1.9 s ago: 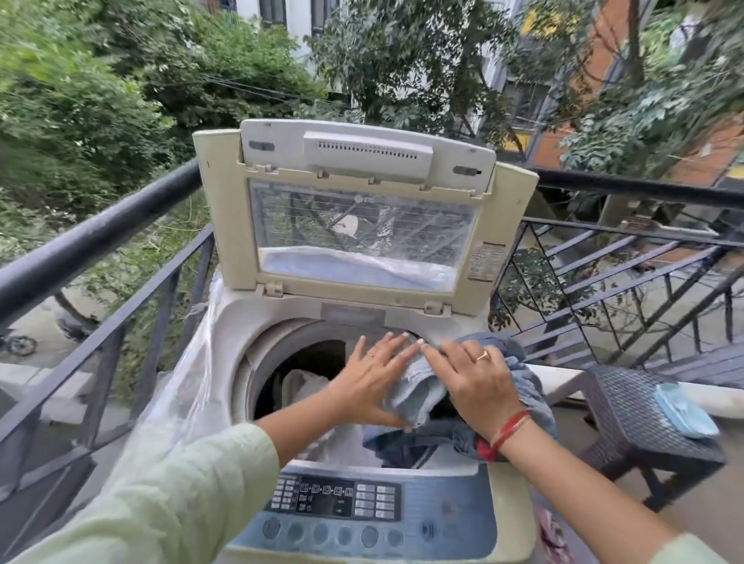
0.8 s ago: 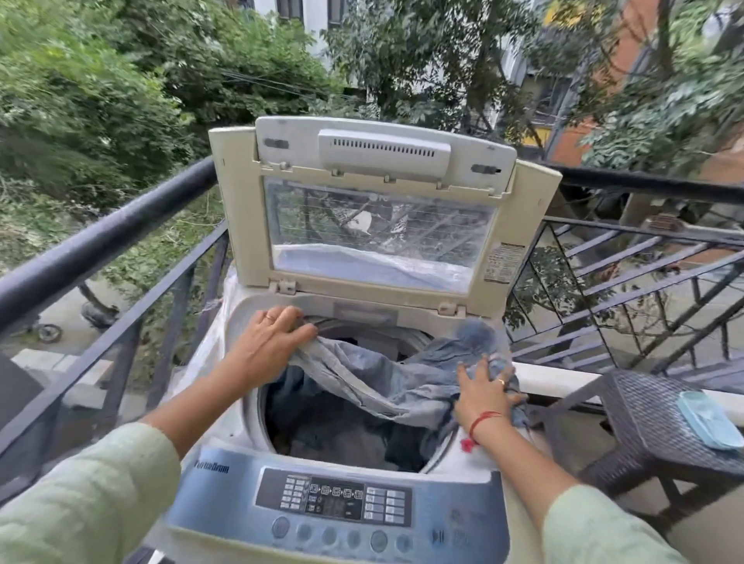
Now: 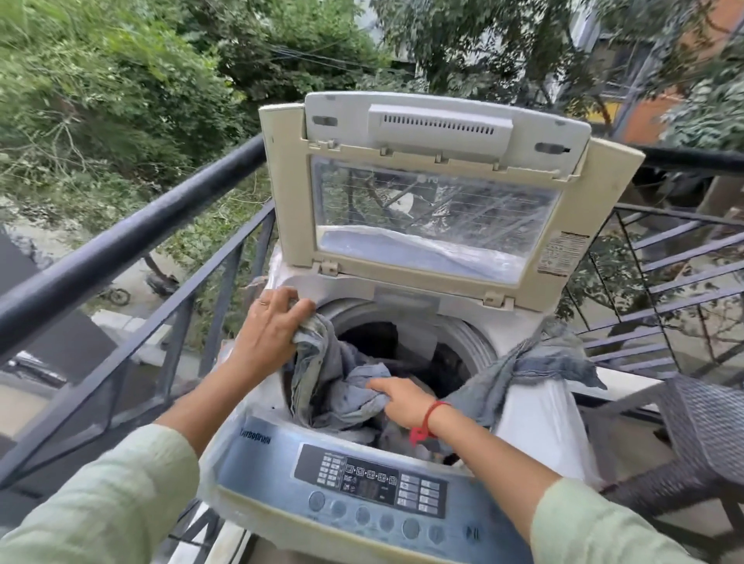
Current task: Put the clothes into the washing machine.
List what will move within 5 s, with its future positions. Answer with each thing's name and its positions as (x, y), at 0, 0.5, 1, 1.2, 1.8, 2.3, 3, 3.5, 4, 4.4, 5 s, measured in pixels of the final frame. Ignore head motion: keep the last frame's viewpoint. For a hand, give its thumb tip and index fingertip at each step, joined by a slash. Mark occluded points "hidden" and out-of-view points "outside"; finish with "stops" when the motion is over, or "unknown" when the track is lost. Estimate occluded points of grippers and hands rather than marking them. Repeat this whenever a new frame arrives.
blue-grey garment: (360, 395) (383, 399) (362, 391) (389, 369) (390, 392) stops
red leaf-patterned curtain: (602, 563) (602, 563) (602, 563) (602, 563) (602, 563) (602, 563) (602, 563) (602, 563) (629, 563) (649, 550) outside
left hand: (305, 329)/(309, 310) (350, 349)/(366, 327) (339, 338)/(359, 322) (361, 306)/(387, 277) (363, 422)/(379, 390) (529, 373)/(535, 337) (597, 531)/(582, 517) outside/(561, 527) (519, 543)/(527, 529) (555, 547)/(548, 523) (697, 535)/(693, 523)
right hand: (386, 411)/(367, 381) (453, 378)/(442, 366) (392, 380)/(387, 379) (473, 300)/(454, 278) (435, 415)/(428, 399) (608, 404)/(597, 386) outside outside outside outside outside

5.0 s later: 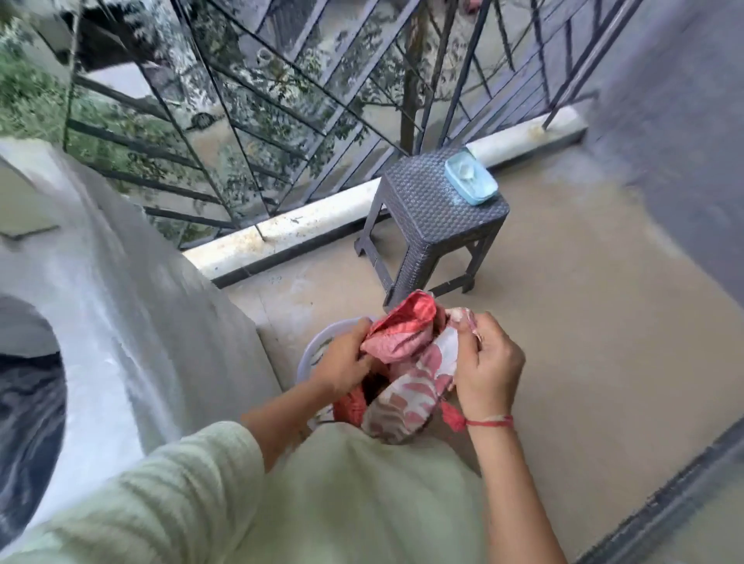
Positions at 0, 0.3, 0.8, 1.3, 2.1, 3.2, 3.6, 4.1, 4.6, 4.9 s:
red leaf-patterned curtain: (401, 366) (379, 371) (245, 367) (335, 288) (389, 250) (401, 268) (362, 269) (438, 267) (458, 264) (415, 263)
left hand: (374, 348)/(371, 336) (310, 317)/(324, 276) outside (129, 96)/(133, 75) (116, 45)/(166, 73) (259, 193)/(259, 189) unknown
right hand: (465, 315)/(455, 322) (514, 299)/(490, 309) outside/(188, 124) outside unknown

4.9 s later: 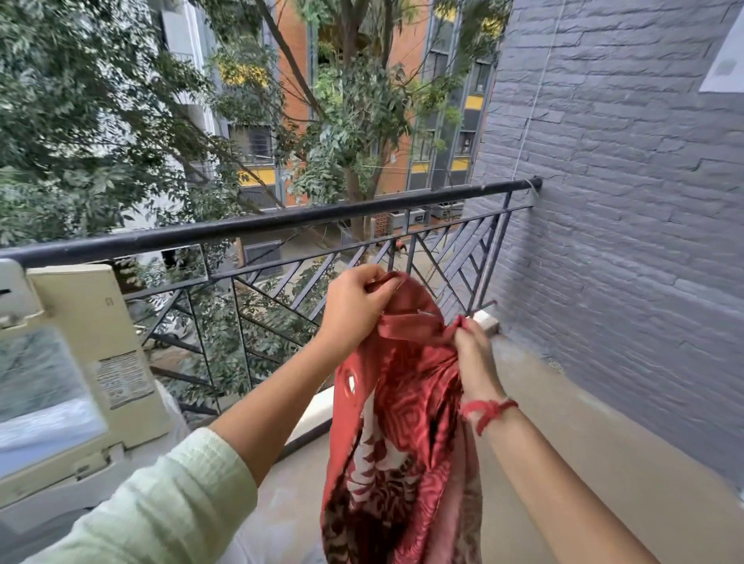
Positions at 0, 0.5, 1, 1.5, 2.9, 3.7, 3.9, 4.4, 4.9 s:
red leaf-patterned curtain: (405, 424) (391, 405) (385, 383) (398, 376) (375, 399) (396, 387) (373, 391) (279, 404) (187, 388)
left hand: (398, 278)/(389, 293) (390, 242)/(381, 252) (376, 326)/(378, 305) (374, 267)/(381, 275) (374, 250)/(370, 271) (398, 374)/(380, 338) (398, 328)/(378, 296) (280, 309)/(257, 277) (125, 272)/(149, 262)
right hand: (439, 329)/(439, 331) (372, 318)/(402, 274) (418, 246)/(424, 238) (467, 258)/(483, 255) (388, 296)/(409, 269) (390, 302)/(413, 281) (382, 296)/(362, 286) (292, 267)/(239, 286) (225, 517)/(218, 452)

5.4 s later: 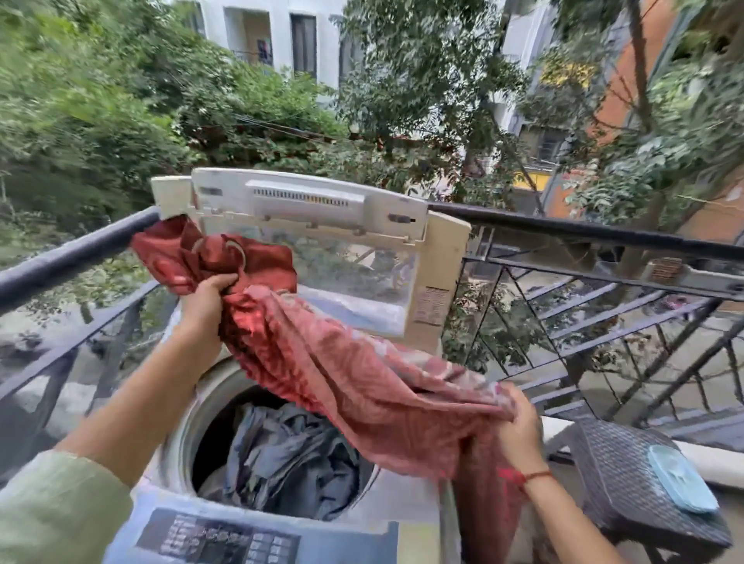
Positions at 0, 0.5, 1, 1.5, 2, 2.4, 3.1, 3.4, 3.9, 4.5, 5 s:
red leaf-patterned curtain: (343, 372) (258, 436) (363, 458) (271, 349) (347, 465) (375, 457) (299, 455) (320, 475) (347, 467) (314, 461) (328, 460)
left hand: (242, 279)/(249, 276) (244, 382)/(199, 357) (354, 485)/(374, 423) (272, 335)/(278, 303) (285, 466)/(306, 411) (381, 431)/(410, 411) (230, 445)/(250, 434) (305, 450)/(320, 411) (339, 428)/(362, 413) (207, 441)/(219, 415) (344, 482)/(386, 422)
right hand: (489, 404)/(486, 396) (292, 407)/(288, 365) (387, 506)/(410, 429) (336, 321)/(336, 320) (443, 443)/(452, 382) (433, 485)/(439, 483) (295, 493)/(301, 480) (435, 434)/(450, 381) (462, 491)/(452, 468) (301, 499)/(300, 489) (457, 512)/(449, 438)

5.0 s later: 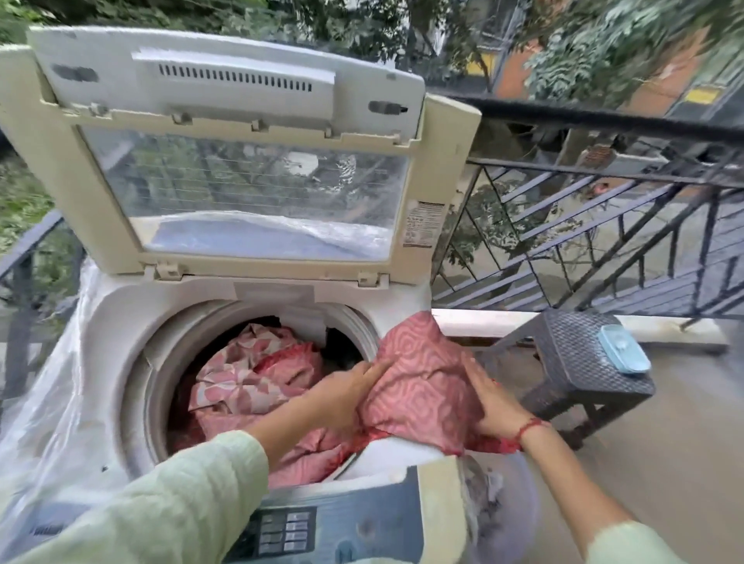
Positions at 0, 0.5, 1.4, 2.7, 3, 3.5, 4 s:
red leaf-patterned curtain: (337, 401) (335, 338) (277, 413) (261, 433) stops
left hand: (357, 419)/(395, 354) (258, 324)/(270, 313) (262, 443)/(265, 366) (313, 366)/(308, 354) (454, 403)/(443, 365) (504, 493)/(487, 471) (465, 519)/(455, 481)
right hand: (472, 426)/(457, 359) (421, 359)/(405, 319) (289, 444)/(303, 379) (326, 361)/(327, 341) (496, 404)/(492, 382) (576, 531)/(572, 523) (499, 528)/(494, 497)

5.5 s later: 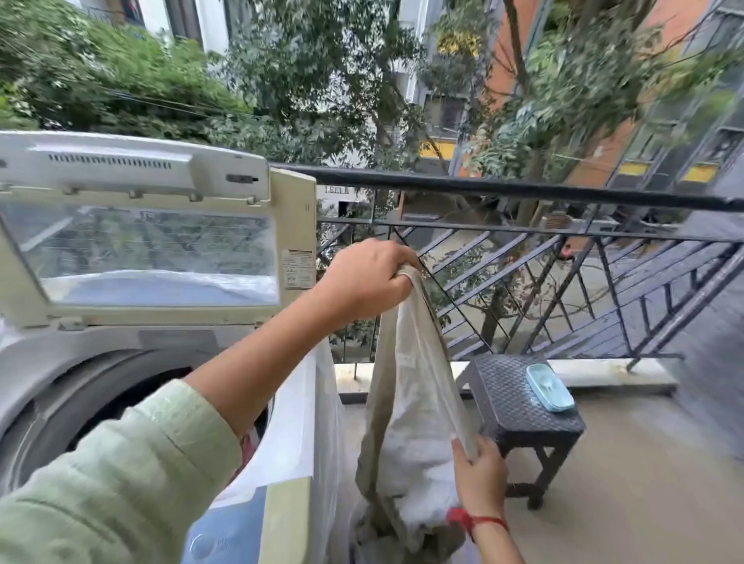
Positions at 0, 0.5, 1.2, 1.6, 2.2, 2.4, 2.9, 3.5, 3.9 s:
beige-grey cloth: (413, 430) (336, 348) (216, 308) (203, 358) (210, 378) (193, 375) (186, 334) (217, 433) (250, 430)
left hand: (398, 267)/(413, 273) (177, 179)/(197, 190) (21, 253)/(36, 254) (74, 365)/(112, 332) (117, 315)/(142, 310) (48, 296)/(61, 297) outside/(6, 258) (128, 402)/(143, 385) (331, 398)/(330, 354)
right hand: (458, 438)/(461, 432) (371, 368)/(380, 388) (190, 236)/(183, 208) (151, 288)/(141, 283) (213, 370)/(220, 331) (291, 424)/(295, 398) (300, 262)/(292, 276) (213, 393)/(212, 372) (362, 495)/(389, 426)

